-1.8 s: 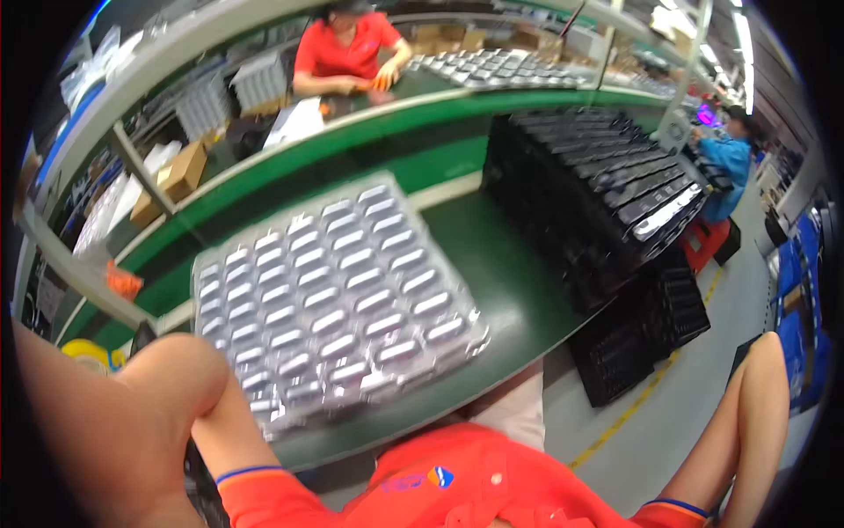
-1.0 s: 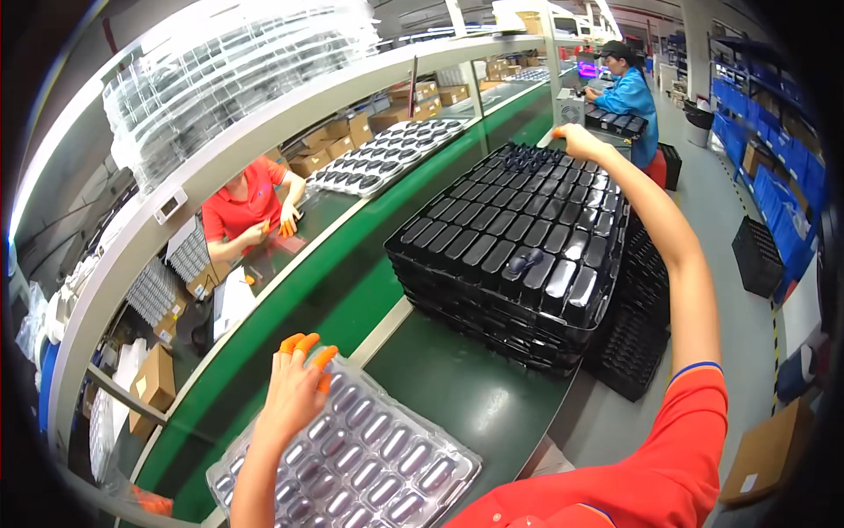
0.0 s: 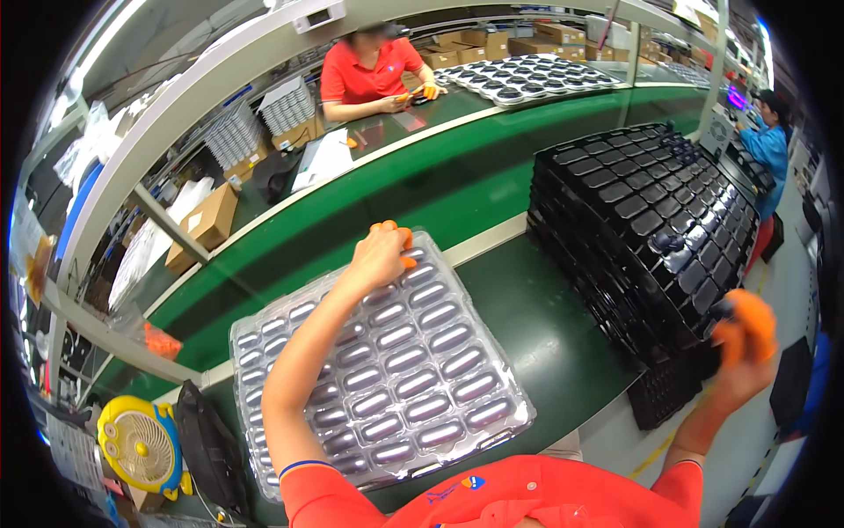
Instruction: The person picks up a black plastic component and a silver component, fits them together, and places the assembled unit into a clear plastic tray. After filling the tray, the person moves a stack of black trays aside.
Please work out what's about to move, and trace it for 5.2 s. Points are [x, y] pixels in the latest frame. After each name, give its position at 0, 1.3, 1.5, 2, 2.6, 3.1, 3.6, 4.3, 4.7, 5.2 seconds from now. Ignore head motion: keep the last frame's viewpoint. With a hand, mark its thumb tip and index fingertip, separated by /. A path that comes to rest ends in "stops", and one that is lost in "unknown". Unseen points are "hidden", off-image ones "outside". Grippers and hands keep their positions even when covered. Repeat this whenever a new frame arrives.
silver oval shell: [413, 255] [501, 310] [499, 306] [499, 308] [498, 309] [504, 303] [492, 312] [500, 308] [504, 312] [506, 323]
black oval plastic insert: [723, 312] [526, 277] [518, 274] [502, 300] [502, 300] [505, 295] [493, 305] [498, 296] [502, 301] [505, 320]
left hand: [402, 260]/[401, 240] [488, 318]/[497, 292] [486, 315]/[495, 290] [489, 317]/[498, 287] [487, 319]/[496, 288] [485, 316]/[488, 289] [484, 322]/[488, 307] [488, 304]/[496, 287] [494, 308]/[498, 305] [487, 319]/[490, 302]
right hand: [716, 319]/[731, 296] [534, 276]/[535, 258] [527, 282]/[530, 270] [513, 304]/[516, 292] [517, 306]/[520, 294] [510, 306]/[512, 286] [503, 318]/[503, 298] [515, 303]/[513, 287] [516, 302]/[510, 288] [508, 307]/[498, 320]

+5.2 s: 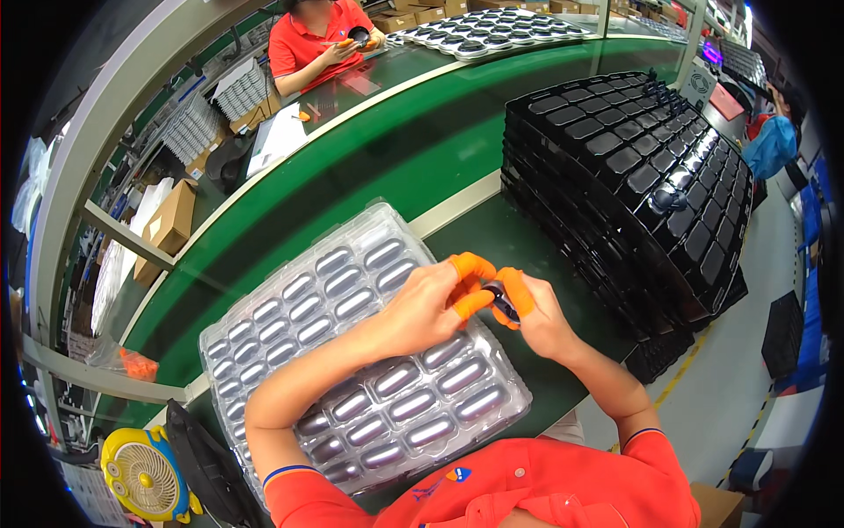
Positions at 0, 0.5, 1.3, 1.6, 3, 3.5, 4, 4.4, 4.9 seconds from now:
silver oval shell: [504, 302] [499, 295] [378, 235] [383, 239] hidden hidden hidden hidden hidden
black oval plastic insert: [502, 301] [499, 300] [380, 233] [383, 236] [373, 232] stops
silver oval shell: [385, 252] [385, 252] hidden hidden [481, 283] [480, 292] [479, 301] [463, 302] [480, 301]
black oval plastic insert: [669, 199] [669, 199] [669, 199] [673, 202] [509, 245] [481, 283] [477, 291] [463, 298] [478, 289]
left hand: [481, 297]/[482, 276] [470, 282]/[479, 268] [384, 259]/[378, 240] [378, 253]/[379, 228] [469, 298]/[478, 264] [473, 299]/[479, 263] [472, 296]/[474, 270] [468, 306]/[469, 291] [468, 291]/[468, 279]
right hand: [504, 281]/[493, 295] [502, 284]/[495, 287] [720, 204]/[719, 181] [683, 211]/[678, 184] [518, 257]/[520, 235] [499, 284]/[500, 267] [494, 287]/[493, 261] [491, 307]/[483, 291] [505, 285]/[496, 272]

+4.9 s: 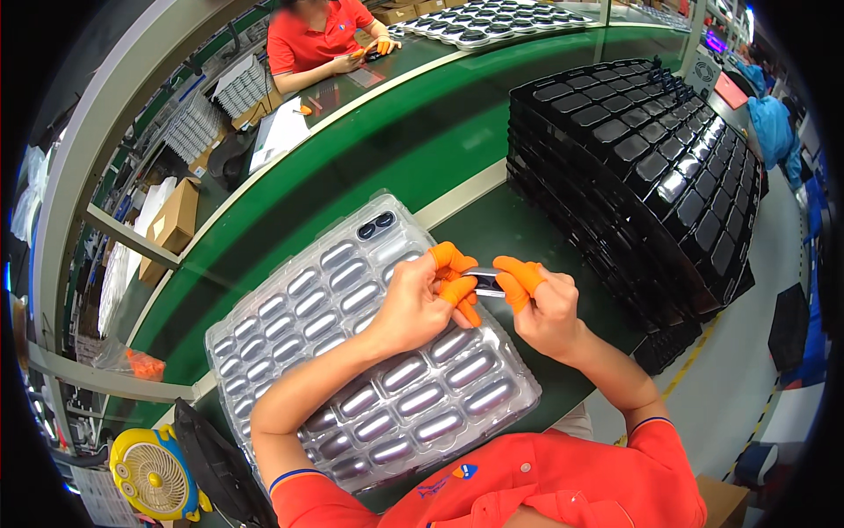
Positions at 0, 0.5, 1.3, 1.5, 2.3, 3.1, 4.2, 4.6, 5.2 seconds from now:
silver oval shell: [487, 292] [487, 294] hidden hidden [527, 311] [501, 300] [384, 238] hidden hidden
black oval plastic insert: [484, 280] [486, 283] hidden hidden [527, 307] [501, 301] [382, 235] [389, 243] [389, 243]
silver oval shell: [398, 268] [398, 268] [398, 268] [398, 268] [398, 268] [398, 268] [398, 268] [398, 268] [477, 253]
left hand: [474, 282]/[474, 270] [470, 280]/[477, 270] [502, 327]/[509, 327] [502, 336]/[509, 331] [506, 326]/[519, 320] [489, 297]/[485, 281] [387, 257]/[373, 231] [395, 278]/[389, 253] [460, 270]/[471, 233]
right hand: [512, 275]/[502, 262] [515, 278]/[499, 267] [506, 313]/[506, 302] [498, 330]/[499, 318] [540, 284]/[529, 275] [500, 266]/[491, 303] [528, 299]/[520, 299] [707, 267]/[699, 254] [688, 105]/[676, 95]

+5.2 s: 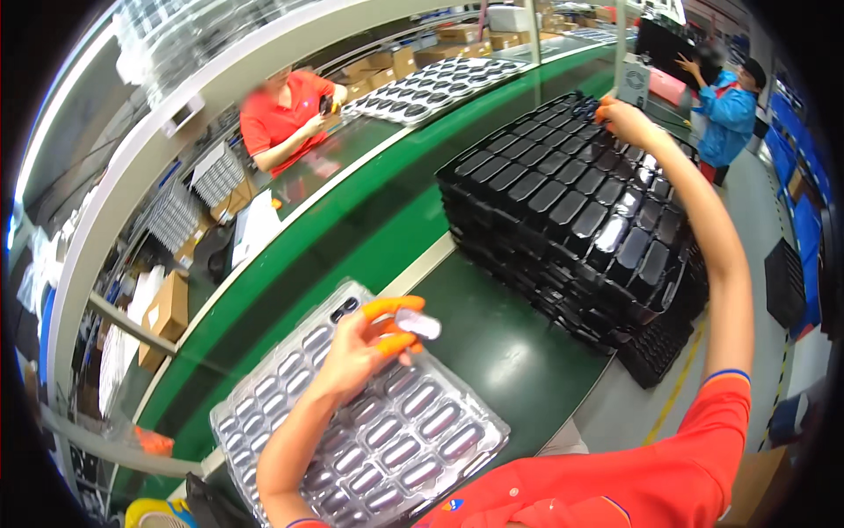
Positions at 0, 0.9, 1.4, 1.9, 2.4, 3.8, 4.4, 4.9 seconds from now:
silver oval shell: [418, 323] [445, 352] [446, 357] [430, 364] [450, 347] [450, 352] hidden hidden
black oval plastic insert: [597, 114] [452, 341] [452, 344] [434, 359] [456, 337] [458, 353] [369, 341] [369, 341]
left hand: [408, 339]/[413, 307] [440, 363]/[441, 325] [434, 357]/[433, 334] [438, 364]/[437, 354] [433, 346]/[436, 334] [425, 352]/[424, 339] [373, 362]/[360, 351] [387, 369]/[380, 340]
right hand: [609, 124]/[596, 119] [467, 340]/[464, 325] [455, 349]/[450, 328] [454, 358]/[448, 350] [467, 332]/[467, 327] [464, 337]/[455, 338] [617, 135]/[610, 131] [598, 121]/[586, 110]

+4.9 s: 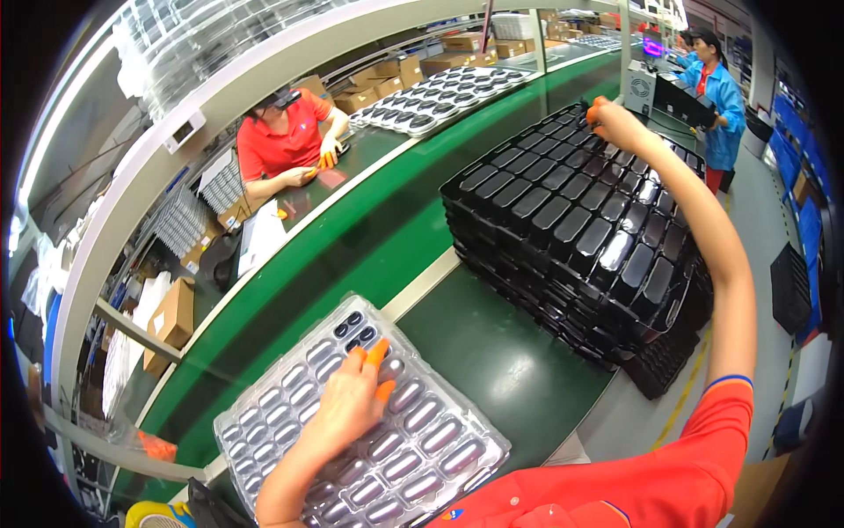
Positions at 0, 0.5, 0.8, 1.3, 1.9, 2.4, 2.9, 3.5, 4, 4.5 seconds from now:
silver oval shell: [389, 374] [462, 376] [457, 373] [451, 375] [439, 380] [443, 376] [447, 366] [469, 393] [475, 406] [455, 377]
black oval plastic insert: [592, 119] [505, 367] [464, 361] [453, 365] [440, 377] [442, 372] [454, 379] [470, 388] [475, 396] [472, 383]
left hand: [388, 385]/[382, 356] [452, 393]/[457, 354] [451, 388]/[451, 351] [444, 380]/[442, 354] [447, 386]/[442, 375] [443, 381]/[444, 369] [449, 378]/[443, 364] [469, 395]/[465, 384] [478, 407]/[474, 393] [453, 383]/[442, 369]
right hand: [600, 133]/[587, 122] [524, 360]/[522, 345] [478, 361]/[478, 346] [461, 361]/[463, 343] [455, 375]/[451, 366] [465, 373]/[461, 362] [465, 363]/[459, 351] [469, 383]/[468, 370] [461, 403]/[467, 385] [470, 374]/[460, 359]

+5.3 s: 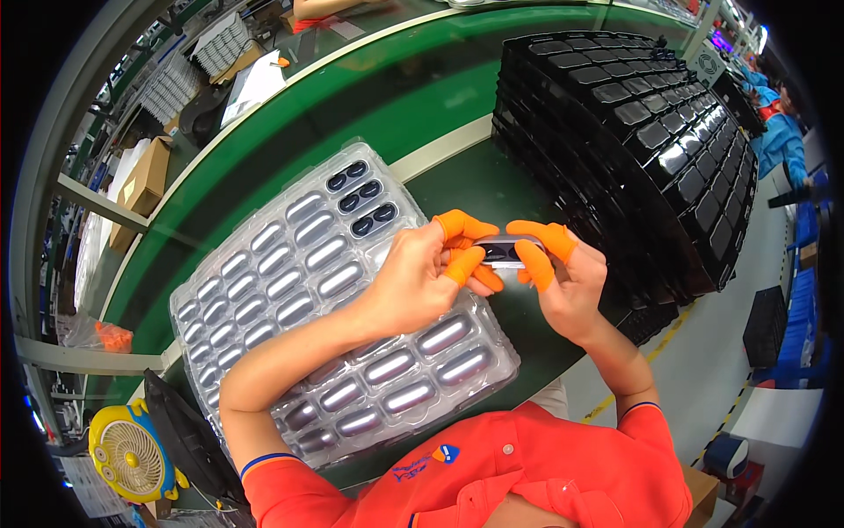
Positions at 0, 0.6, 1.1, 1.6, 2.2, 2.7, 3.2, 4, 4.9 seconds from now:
silver oval shell: [505, 263] [529, 268] [506, 281] [516, 275] hidden hidden hidden hidden hidden
black oval plastic insert: [504, 251] [532, 267] [506, 287] [515, 276] [390, 244] [390, 244] [390, 244] [390, 244] hidden
silver oval shell: [408, 275] [408, 275] [408, 275] [408, 275] [408, 275] [420, 264] [496, 236] [522, 279] [491, 242]
black oval plastic insert: hidden hidden hidden hidden hidden hidden [703, 80] [523, 267] [489, 234]
left hand: [485, 251]/[492, 242] [478, 261]/[486, 240] [482, 289]/[489, 270] [483, 288]/[497, 245] [392, 262]/[372, 234] [412, 284]/[414, 245] [477, 258]/[484, 211] [510, 293]/[521, 243] [491, 242]/[492, 218]
right hand: [523, 247]/[517, 231] [540, 232]/[512, 262] [505, 253]/[497, 279] [515, 230]/[491, 271] [562, 322]/[551, 313] [727, 100]/[725, 82] [700, 82]/[697, 71] [547, 269]/[557, 254] [517, 240]/[514, 214]

